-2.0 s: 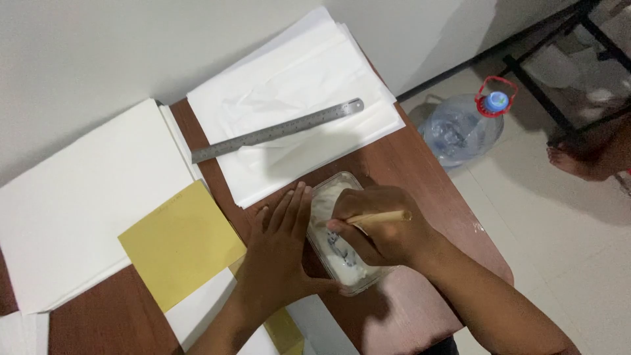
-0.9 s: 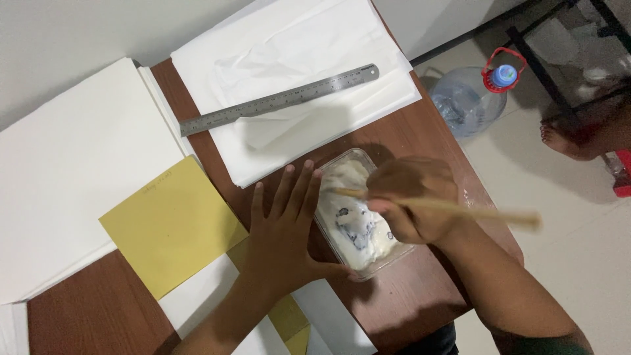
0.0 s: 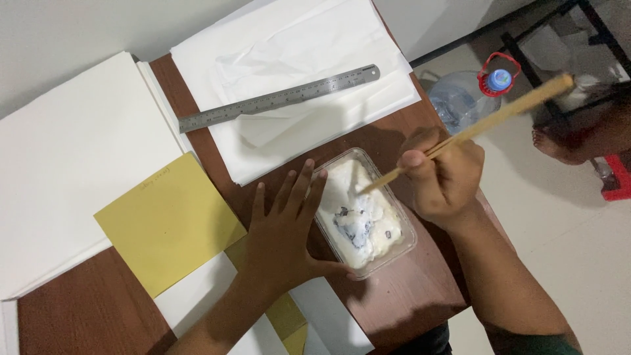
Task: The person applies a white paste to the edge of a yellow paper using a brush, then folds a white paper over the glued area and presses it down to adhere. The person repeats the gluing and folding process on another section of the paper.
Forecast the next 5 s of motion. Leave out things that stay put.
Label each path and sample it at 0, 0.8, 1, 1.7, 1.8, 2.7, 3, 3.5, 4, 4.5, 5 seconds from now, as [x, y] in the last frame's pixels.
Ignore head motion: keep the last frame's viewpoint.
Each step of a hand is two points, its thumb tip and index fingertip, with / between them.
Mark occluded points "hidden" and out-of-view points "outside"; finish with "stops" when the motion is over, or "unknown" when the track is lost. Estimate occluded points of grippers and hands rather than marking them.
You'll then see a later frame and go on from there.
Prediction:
long wooden paintbrush: [456, 140] [450, 154] [441, 174] [468, 166] [499, 171] [316, 207] [295, 225] [303, 292] [290, 329] [294, 253] [297, 315]
left hand: [354, 279]/[323, 174] [351, 276]/[327, 175] [355, 278]/[325, 174] [349, 275]/[325, 175] [348, 272]/[329, 175] [223, 289]/[214, 279] [232, 305]/[216, 282] [239, 330]/[199, 254] [246, 341]/[200, 253] stops
right hand: [411, 151]/[409, 168] [407, 165]/[424, 183] [395, 176]/[400, 173] [414, 176]/[414, 184] [446, 169]/[431, 172] [328, 205]/[315, 192] [290, 227]/[286, 226] [278, 297]/[268, 286] [265, 333]/[275, 314] [270, 277]/[273, 271] [259, 318]/[260, 305]

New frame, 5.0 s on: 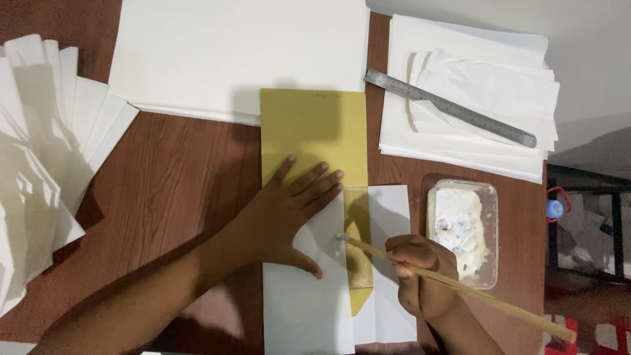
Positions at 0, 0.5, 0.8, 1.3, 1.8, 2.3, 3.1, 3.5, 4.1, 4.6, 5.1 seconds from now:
long wooden paintbrush: [446, 281] [418, 300] [430, 305] [455, 228] [449, 289] [466, 250] [447, 226] [460, 242] [443, 282] [447, 289] [466, 235]
left hand: [321, 281]/[340, 185] [329, 267]/[341, 187] [325, 276]/[342, 186] [322, 282]/[340, 184] [322, 284]/[340, 185] [322, 282]/[340, 185] [323, 283]/[340, 185] [322, 283]/[340, 184] [322, 282]/[334, 173] stops
right hand: [402, 265]/[394, 256] [415, 314]/[415, 301] [403, 293]/[396, 287] [429, 238]/[409, 240] [422, 277]/[409, 270] [436, 255]/[414, 259] [425, 235]/[405, 242] [423, 240]/[406, 237] [429, 274]/[418, 260] [408, 273]/[399, 268] [431, 234]/[412, 235]

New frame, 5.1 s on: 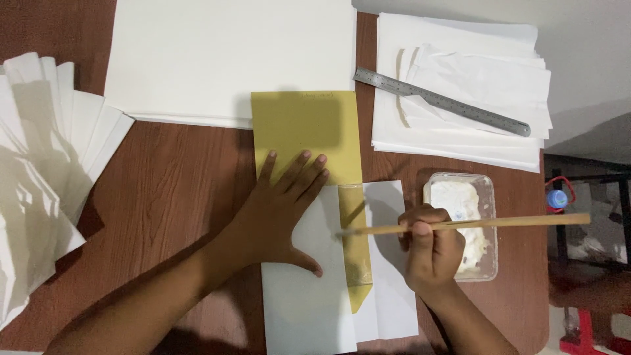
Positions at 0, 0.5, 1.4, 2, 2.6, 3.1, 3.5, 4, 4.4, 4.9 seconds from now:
long wooden paintbrush: [457, 225] [445, 247] [451, 276] [415, 281] [419, 265] [427, 271] [426, 283] [430, 277] [493, 287] [453, 228]
left hand: [319, 281]/[325, 172] [320, 281]/[326, 172] [320, 280]/[326, 171] [321, 282]/[326, 172] [321, 280]/[326, 173] [319, 282]/[327, 174] [319, 280]/[325, 174] [325, 281]/[330, 178] [319, 280]/[324, 194] [328, 305]/[325, 203]
right hand: [422, 226]/[405, 228] [404, 231]/[393, 224] [409, 260]/[400, 260] [392, 251]/[381, 248] [386, 238]/[384, 230] [396, 240]/[393, 231] [395, 262]/[384, 251] [394, 258]/[377, 248] [471, 274]/[440, 257] [433, 241]/[407, 254]

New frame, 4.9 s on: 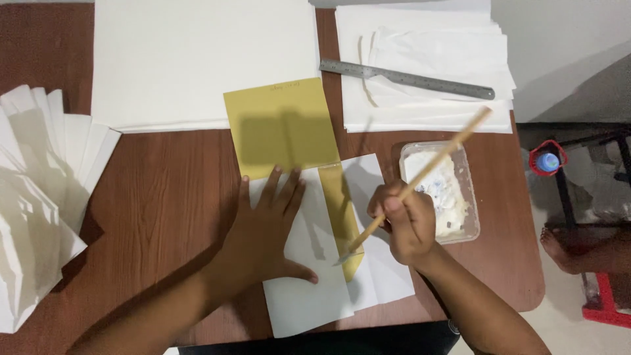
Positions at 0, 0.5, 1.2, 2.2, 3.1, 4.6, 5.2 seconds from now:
long wooden paintbrush: [412, 184] [413, 241] [391, 219] [397, 248] [399, 250] [396, 216] [403, 212]
right hand: [394, 198]/[376, 216] [360, 236]/[362, 233] [355, 231]/[353, 246] [351, 228]/[355, 235] [354, 231]/[352, 226] [359, 224]/[357, 241] [356, 219]/[353, 226]

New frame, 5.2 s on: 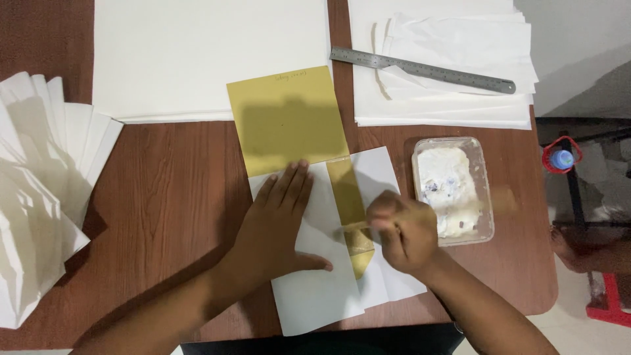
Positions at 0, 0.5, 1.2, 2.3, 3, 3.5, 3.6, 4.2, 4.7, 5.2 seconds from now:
long wooden paintbrush: [419, 213] [421, 246] [446, 223] [436, 226] [452, 231] [440, 244] [430, 244] [451, 247] [440, 207] [431, 238]
right hand: [369, 219]/[365, 225] [377, 236]/[370, 238] [404, 216]/[384, 219] [395, 218]/[377, 226] [408, 221]/[385, 226] [396, 233]/[376, 233] [389, 222]/[372, 220] [405, 230]/[385, 230] [403, 222]/[388, 244] [395, 225]/[374, 228]

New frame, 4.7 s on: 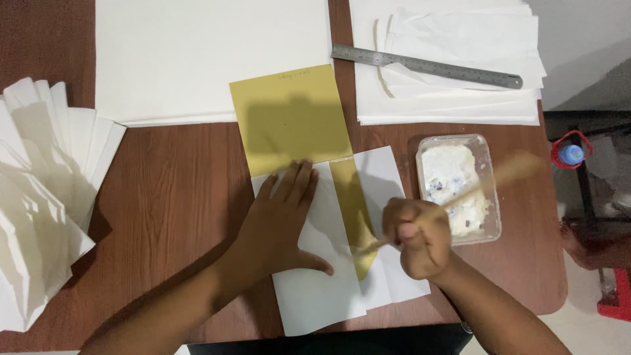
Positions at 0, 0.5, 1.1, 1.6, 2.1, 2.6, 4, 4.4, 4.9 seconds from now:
long wooden paintbrush: [444, 207] [435, 239] [415, 187] outside outside [615, 160] [584, 149] [586, 168] [620, 178]
left hand: [331, 278]/[317, 177] [332, 279]/[315, 176] [330, 278]/[314, 176] [338, 232]/[319, 171] [423, 256]/[429, 190] [431, 250]/[466, 139] [411, 257]/[449, 142] stops
right hand: [406, 223]/[392, 245] [398, 227]/[377, 229] [394, 200]/[387, 220] outside outside [570, 155]/[541, 160] [535, 165]/[527, 184] [544, 161]/[523, 177] [562, 162]/[534, 163]

